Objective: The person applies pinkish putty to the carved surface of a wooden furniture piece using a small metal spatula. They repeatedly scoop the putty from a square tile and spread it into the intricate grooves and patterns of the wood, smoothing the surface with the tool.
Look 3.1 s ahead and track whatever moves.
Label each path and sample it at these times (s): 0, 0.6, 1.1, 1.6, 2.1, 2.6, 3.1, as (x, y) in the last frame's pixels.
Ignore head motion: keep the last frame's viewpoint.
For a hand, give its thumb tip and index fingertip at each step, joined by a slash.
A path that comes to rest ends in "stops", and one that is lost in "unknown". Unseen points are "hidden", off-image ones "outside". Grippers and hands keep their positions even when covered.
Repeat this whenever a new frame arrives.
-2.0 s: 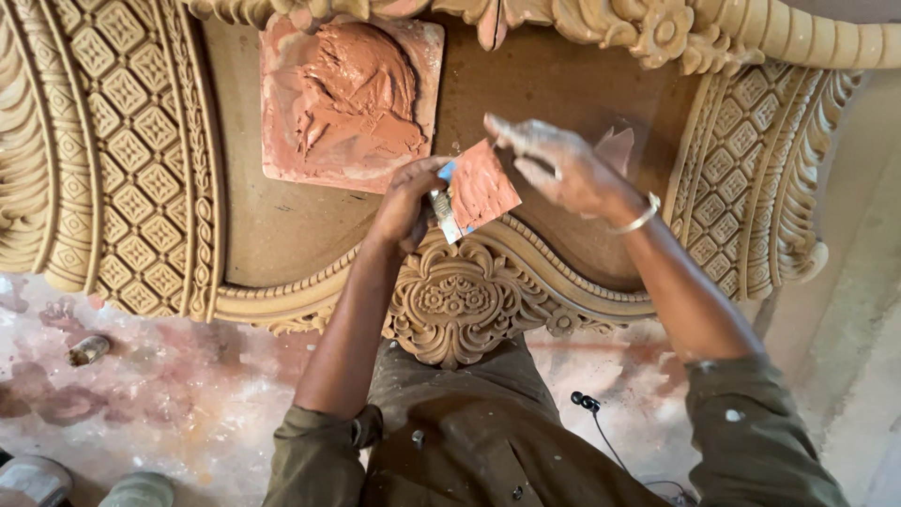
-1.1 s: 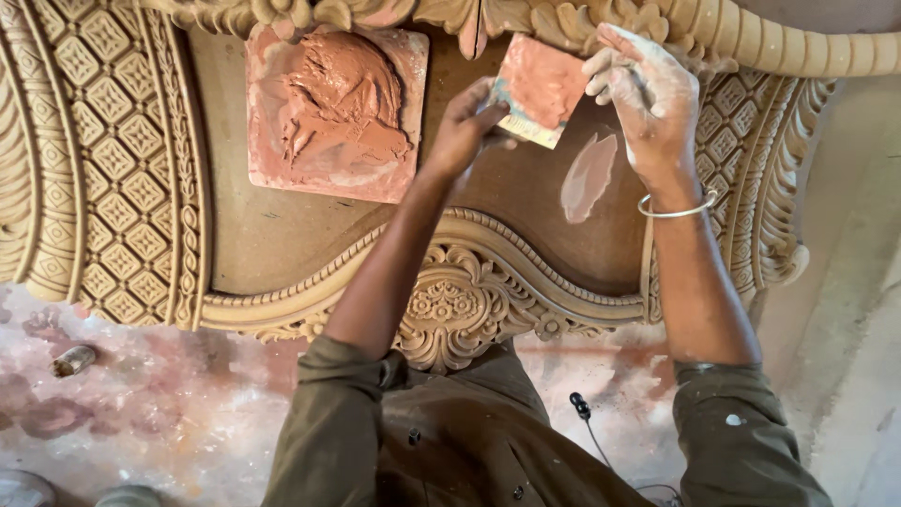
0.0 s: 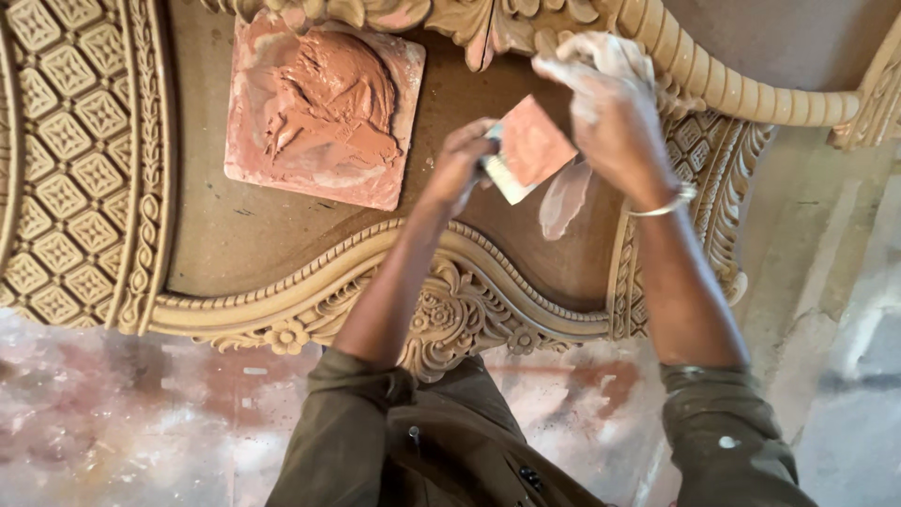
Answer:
small metal spatula coated with pink putty: (527, 149) (465, 171) (433, 172) (434, 181) (427, 191) (457, 200) (469, 158)
left hand: (496, 145)/(510, 130) (441, 152)/(452, 144) (398, 165)/(414, 150) (399, 176)/(415, 158) (395, 187)/(412, 171) (427, 179)/(439, 176) (433, 148)/(445, 144)
right hand: (578, 102)/(537, 79) (520, 183)/(487, 174) (486, 118)/(494, 62) (497, 129)/(493, 70) (502, 133)/(498, 73) (521, 175)/(494, 139) (544, 155)/(526, 125)

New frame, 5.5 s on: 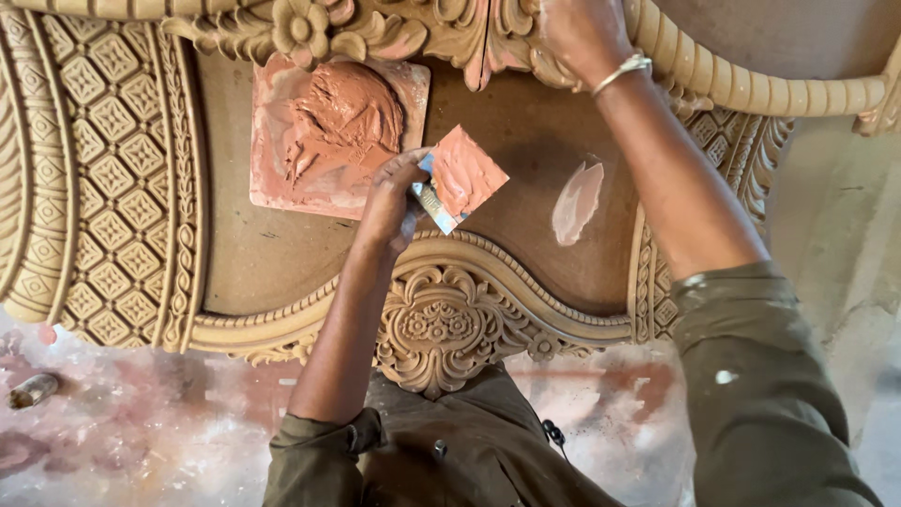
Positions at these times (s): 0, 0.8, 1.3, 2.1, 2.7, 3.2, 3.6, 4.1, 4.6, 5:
small metal spatula coated with pink putty: (459, 179) (491, 185) (539, 181) (535, 176) (542, 205) (545, 254) (574, 214) (595, 202) (600, 176) (577, 183)
left hand: (422, 172)/(440, 153) (455, 169)/(469, 163) (516, 157)/(529, 161) (500, 162)/(511, 163) (516, 195)/(540, 181) (536, 218)/(542, 227) (551, 185)/(558, 195) (562, 192)/(578, 184) (566, 155)/(582, 157) (550, 151)/(558, 163)
right hand: (556, 5)/(558, 12) (609, 28)/(612, 18) (590, 189)/(560, 167) (604, 102)/(580, 93) (632, 212)/(599, 192) (595, 308)/(581, 261) (671, 198)/(656, 175) (667, 134)/(646, 114) (670, 102)/(649, 83) (658, 135)/(618, 133)

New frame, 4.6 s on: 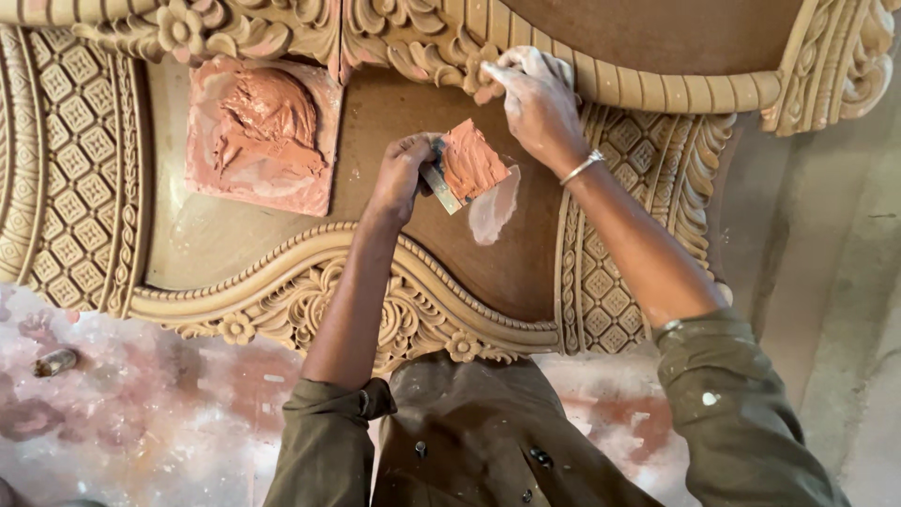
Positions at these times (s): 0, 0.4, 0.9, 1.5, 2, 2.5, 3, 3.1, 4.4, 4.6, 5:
small metal spatula coated with pink putty: (466, 165) (450, 172) (455, 141) (465, 161) (479, 167) (500, 184) (497, 193) (496, 195) (493, 196) (501, 204) (517, 213)
left hand: (428, 144)/(447, 146) (420, 141)/(429, 152) (417, 114)/(435, 121) (430, 135)/(446, 142) (447, 141)/(465, 145) (473, 158)/(489, 164) (463, 173)/(480, 176) (463, 175)/(480, 178) (463, 172)/(481, 175) (476, 186)/(497, 176) (499, 184)/(514, 189)
right hand: (512, 91)/(486, 72) (499, 121)/(457, 119) (505, 38)/(483, 20) (514, 17)/outside (570, 64)/(544, 41) (544, 186)/(502, 180) (555, 121)/(534, 100) (548, 121)/(526, 100) (546, 162)/(510, 143) (554, 212)/(521, 174) (537, 226)/(525, 191)

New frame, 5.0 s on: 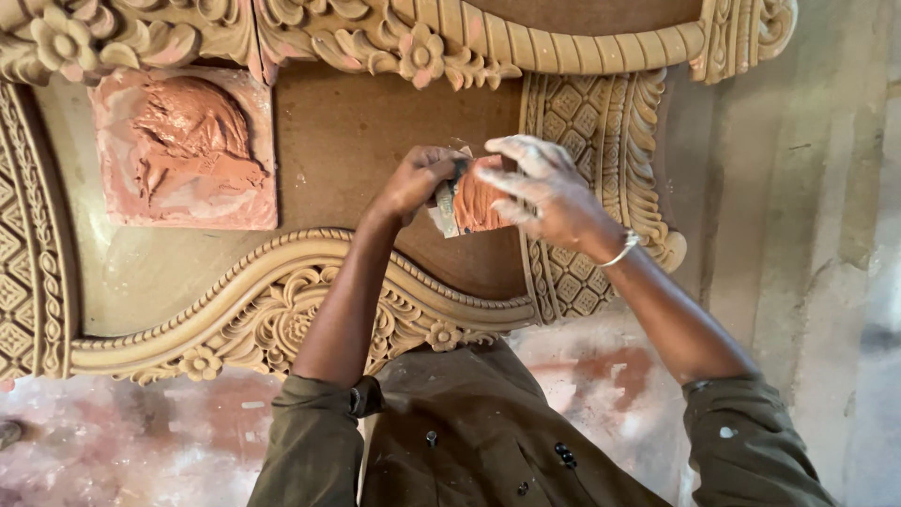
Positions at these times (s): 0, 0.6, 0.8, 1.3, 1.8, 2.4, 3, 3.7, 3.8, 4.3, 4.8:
small metal spatula coated with pink putty: (476, 196) (467, 187) (466, 193) (467, 196) (488, 197) (516, 187) (545, 195) (587, 190) (597, 188) (592, 197) (596, 203)
left hand: (453, 169)/(468, 171) (439, 161)/(443, 175) (435, 168)/(446, 176) (434, 173)/(448, 180) (457, 176)/(462, 189) (489, 164)/(503, 172) (523, 159)/(534, 171) (561, 162)/(570, 173) (572, 160)/(579, 171) (568, 171)/(576, 180) (572, 178)/(582, 181)
right hand: (499, 206)/(481, 173) (504, 98)/(497, 73) (509, 89)/(487, 72) (523, 51)/(508, 24) (573, 77)/(550, 47) (580, 115)/(545, 97) (591, 207)/(572, 189) (653, 69)/(627, 49) (656, 73)/(628, 57) (706, 66)/(691, 43) (710, 72)/(695, 52)

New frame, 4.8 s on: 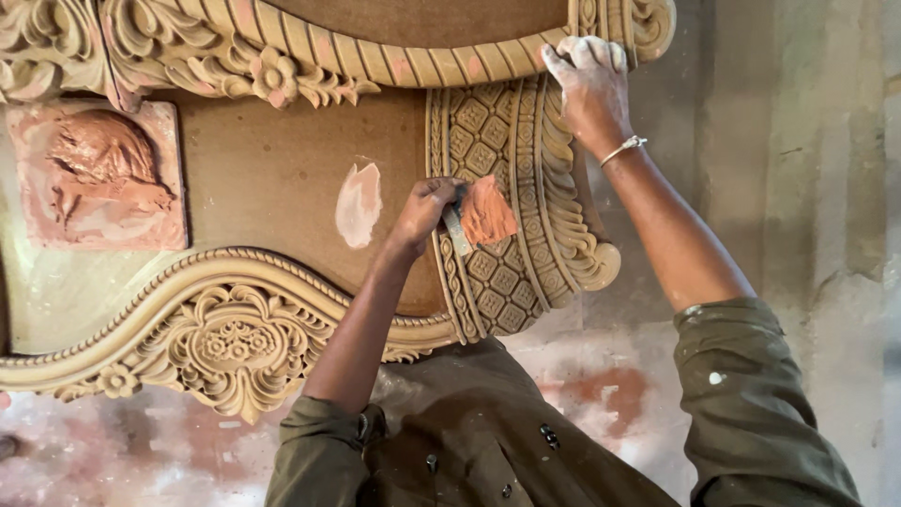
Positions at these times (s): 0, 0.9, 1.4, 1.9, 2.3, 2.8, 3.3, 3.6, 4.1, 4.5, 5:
small metal spatula coated with pink putty: (480, 214) (512, 256) (571, 212) (569, 174) (544, 172) (543, 165) (553, 170) (599, 178) (610, 168) (593, 171) (596, 176)
left hand: (451, 190)/(466, 192) (487, 231)/(511, 221) (547, 183)/(561, 180) (535, 167)/(549, 163) (511, 165)/(526, 158) (510, 157)/(526, 150) (520, 161)/(535, 154) (572, 169)/(589, 149) (578, 156)/(590, 152) (558, 167)/(569, 155) (560, 168)/(571, 163)
right hand: (568, 75)/(547, 56) (551, 291)/(540, 235) (648, 189)/(605, 178) (617, 81)/(567, 75) (601, 60)/(590, 66) (598, 69)/(581, 62) (610, 72)/(588, 64) (660, 181)/(613, 138) (699, 150)/(660, 153) (623, 101)/(616, 66) (659, 82)/(640, 61)

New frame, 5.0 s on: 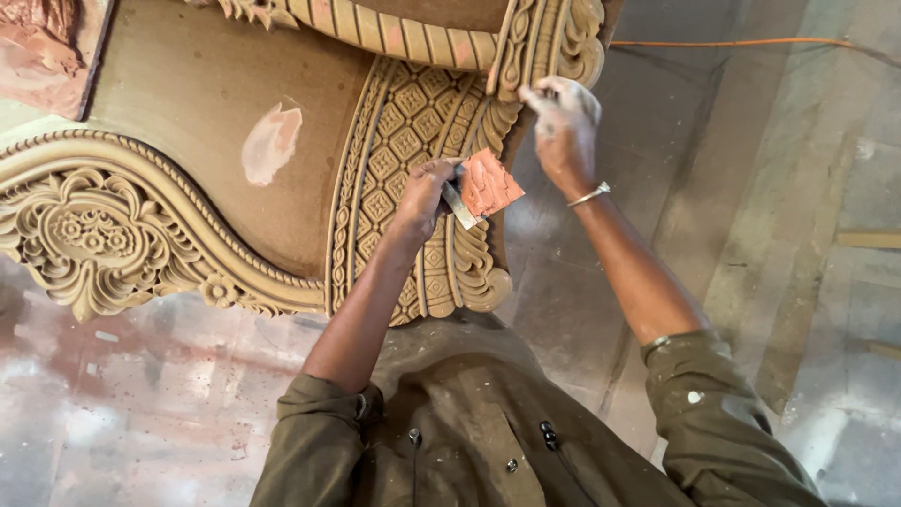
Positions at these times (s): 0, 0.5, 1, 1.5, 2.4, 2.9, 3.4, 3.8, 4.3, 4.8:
small metal spatula coated with pink putty: (483, 189) (485, 192) (488, 194) (499, 201) (534, 177) (536, 164) (523, 160) (544, 155) (567, 151) (577, 144)
left hand: (450, 168)/(464, 168) (454, 174)/(467, 169) (457, 173)/(471, 172) (484, 166)/(490, 182) (506, 160)/(521, 153) (506, 152)/(521, 143) (495, 150)/(510, 138) (511, 140)/(524, 132) (536, 144)/(546, 131) (550, 138)/(560, 123)
right hand: (550, 113)/(532, 83) (541, 152)/(551, 94) (546, 141)/(534, 104) (519, 228)/(506, 207) (605, 118)/(605, 79) (617, 100)/(606, 77) (619, 87)/(596, 83) (624, 67)/(608, 36) (642, 64)/(617, 43) (657, 71)/(628, 56)

